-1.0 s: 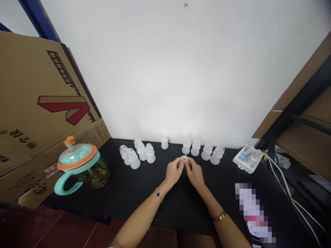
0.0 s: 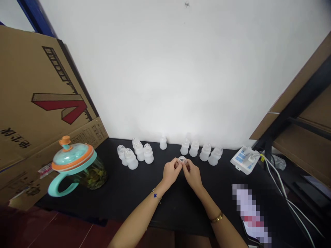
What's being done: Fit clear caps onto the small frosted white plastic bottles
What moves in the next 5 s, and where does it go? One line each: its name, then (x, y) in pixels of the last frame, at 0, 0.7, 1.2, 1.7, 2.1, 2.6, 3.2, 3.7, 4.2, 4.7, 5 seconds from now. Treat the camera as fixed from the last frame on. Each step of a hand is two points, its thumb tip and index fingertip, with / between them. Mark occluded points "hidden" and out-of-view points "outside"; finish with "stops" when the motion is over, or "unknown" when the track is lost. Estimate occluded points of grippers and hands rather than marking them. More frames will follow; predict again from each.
left hand: (181, 163)/(179, 169) (181, 163)/(179, 169) (181, 162)/(179, 169) (180, 162)/(181, 167) (180, 162)/(180, 167) (181, 163)/(182, 163) (181, 163)/(182, 166) stops

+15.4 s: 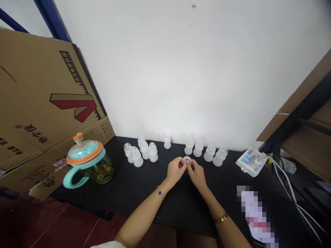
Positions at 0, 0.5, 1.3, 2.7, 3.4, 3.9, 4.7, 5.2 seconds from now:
left hand: (185, 162)/(185, 165) (185, 162)/(185, 166) (185, 162)/(185, 164) (186, 162)/(185, 165) (186, 162)/(184, 167) (186, 163)/(184, 167) (185, 162)/(185, 166) (185, 161)/(187, 156)

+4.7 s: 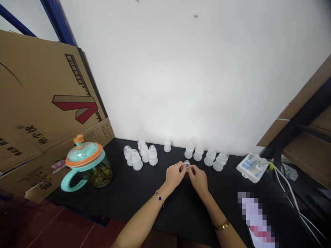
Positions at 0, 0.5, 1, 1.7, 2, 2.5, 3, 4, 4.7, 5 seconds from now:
white bottle collar ring with clear nipple: (187, 165) (185, 164) (185, 165) (185, 165) (186, 167) (186, 168) (190, 163) (194, 162) (195, 165) (198, 164)
small frosted white plastic bottle: (168, 145) (168, 145) (168, 145) (168, 145) (168, 145) (168, 145) (168, 145) (176, 151) (186, 168) (186, 168)
left hand: (186, 165)/(185, 169) (185, 164)/(188, 159) (185, 164)/(189, 162) (184, 163)/(188, 164) (185, 165)/(190, 165) (185, 164)/(191, 163) (184, 163)/(184, 152) (177, 150)/(173, 145) (190, 168)/(188, 161) (191, 171)/(188, 162)
right hand: (188, 166)/(189, 172) (186, 167)/(184, 168) (185, 168)/(182, 168) (184, 167)/(182, 167) (186, 166)/(183, 166) (186, 165)/(184, 165) (192, 162)/(191, 160) (197, 160)/(196, 157) (197, 161)/(196, 161) (201, 160)/(201, 163)

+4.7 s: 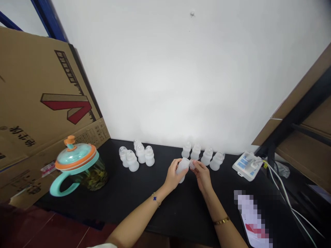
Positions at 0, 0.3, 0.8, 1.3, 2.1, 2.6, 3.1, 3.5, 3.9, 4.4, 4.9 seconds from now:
left hand: (187, 168)/(185, 161) (188, 171)/(185, 162) (192, 176)/(188, 165) (190, 176)/(188, 165) stops

